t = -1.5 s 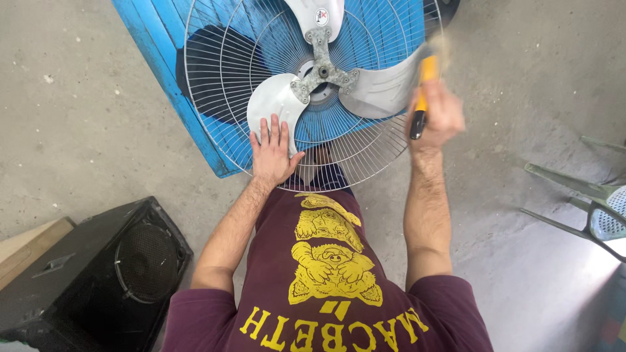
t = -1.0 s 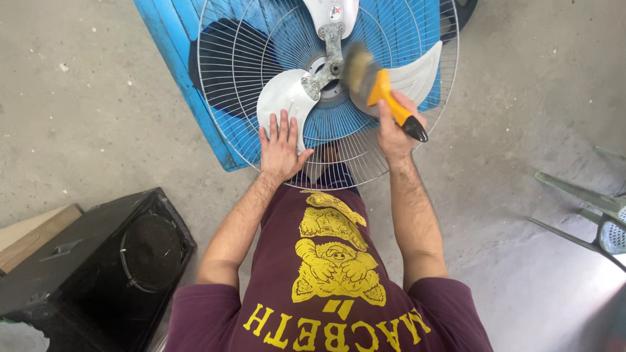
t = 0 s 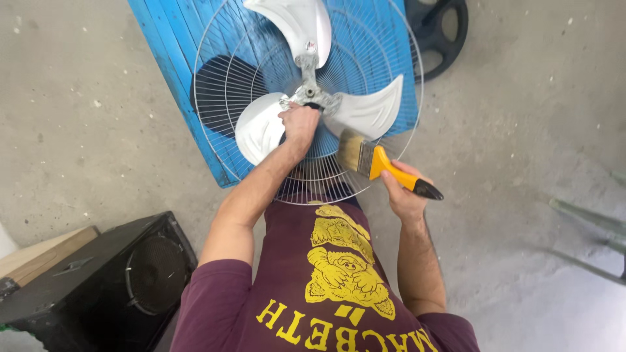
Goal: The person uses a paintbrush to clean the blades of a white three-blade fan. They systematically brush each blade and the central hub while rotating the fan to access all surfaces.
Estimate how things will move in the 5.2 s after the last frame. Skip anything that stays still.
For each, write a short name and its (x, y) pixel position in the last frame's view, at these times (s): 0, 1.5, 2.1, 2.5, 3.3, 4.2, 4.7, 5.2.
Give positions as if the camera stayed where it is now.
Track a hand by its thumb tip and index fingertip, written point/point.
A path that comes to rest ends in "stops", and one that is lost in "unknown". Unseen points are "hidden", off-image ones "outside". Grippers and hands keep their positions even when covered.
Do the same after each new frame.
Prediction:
white three-blade fan propeller: (310, 93) (310, 100) (319, 106) (314, 103) (308, 120) (312, 112) (308, 119) (324, 118)
paintbrush with yellow and black handle: (381, 163) (390, 79) (402, 82) (513, 49) (380, 83) (378, 94) (277, 80) (258, 66)
left hand: (305, 116)/(300, 112) (319, 137)/(315, 144) (322, 142)/(317, 149) (317, 139)/(309, 146) (314, 145)/(307, 150) (315, 140)/(307, 141) (313, 145)/(305, 147) (324, 146)/(316, 146)
right hand: (386, 174)/(394, 163) (390, 96)/(401, 88) (406, 93)/(423, 81) (512, 64)/(538, 48) (389, 85)/(394, 73) (387, 95)/(394, 78) (283, 99)/(281, 78) (257, 69)/(258, 49)

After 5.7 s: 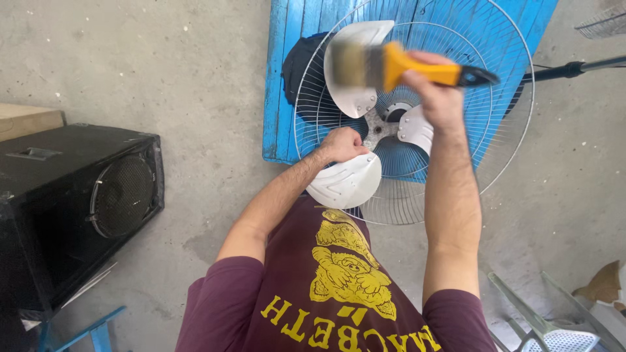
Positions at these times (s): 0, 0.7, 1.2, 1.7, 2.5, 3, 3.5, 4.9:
white three-blade fan propeller: (377, 129) (373, 120) (410, 146) (413, 142) (414, 132) (419, 136) (418, 134) (422, 132)
paintbrush with yellow and black handle: (399, 66) (481, 133) (537, 136) (578, 125) (544, 145) (505, 137) (569, 120) (602, 129)
left hand: (367, 153)/(358, 149) (346, 74)/(341, 71) (425, 103)/(418, 104) (427, 101)/(421, 105) (423, 92)/(415, 93) (424, 101)/(418, 107) (413, 103)/(405, 108) (419, 109)/(409, 116)
right hand: (411, 75)/(417, 55) (510, 139)/(502, 113) (518, 134)/(551, 119) (570, 113)/(608, 104) (515, 145)/(546, 118) (498, 139)/(537, 130) (549, 113)/(588, 101) (567, 125)/outside

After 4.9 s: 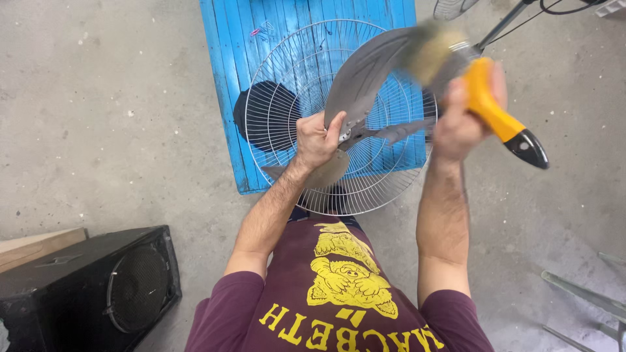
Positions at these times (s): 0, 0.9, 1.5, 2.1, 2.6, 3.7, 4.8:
white three-blade fan propeller: (356, 134) (340, 101) (324, 107) (312, 105) (317, 105) (292, 103) (369, 131)
paintbrush with yellow and black handle: (477, 88) (536, 163) (441, 139) (372, 136) (402, 127) (426, 157) (443, 180)
left hand: (342, 116)/(338, 124) (356, 149)/(363, 139) (314, 157)/(301, 144) (307, 146)/(297, 136) (315, 147)/(308, 129) (288, 105)/(282, 106) (349, 127)/(364, 123)
right hand: (453, 93)/(491, 75) (531, 158)/(552, 147) (431, 139)/(446, 128) (371, 133)/(379, 120) (392, 130)/(405, 118) (418, 159)/(429, 149) (439, 179)/(455, 171)

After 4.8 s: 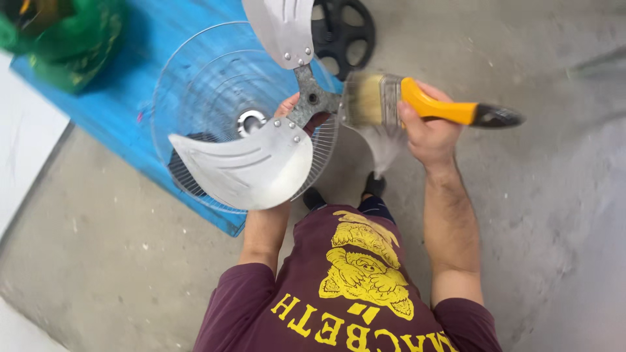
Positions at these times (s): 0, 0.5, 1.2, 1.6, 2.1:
white three-blade fan propeller: (313, 99) (421, 57) outside (499, 27) (433, 72)
paintbrush with yellow and black handle: (416, 101) (517, 108) outside outside outside
left hand: (296, 105)/(311, 90) (390, 57)/(407, 56) (483, 4)/(500, 1) (479, 28)/(493, 29) (416, 77)/(429, 74)
right hand: (410, 103)/(425, 84) (513, 104)/(524, 88) outside outside outside

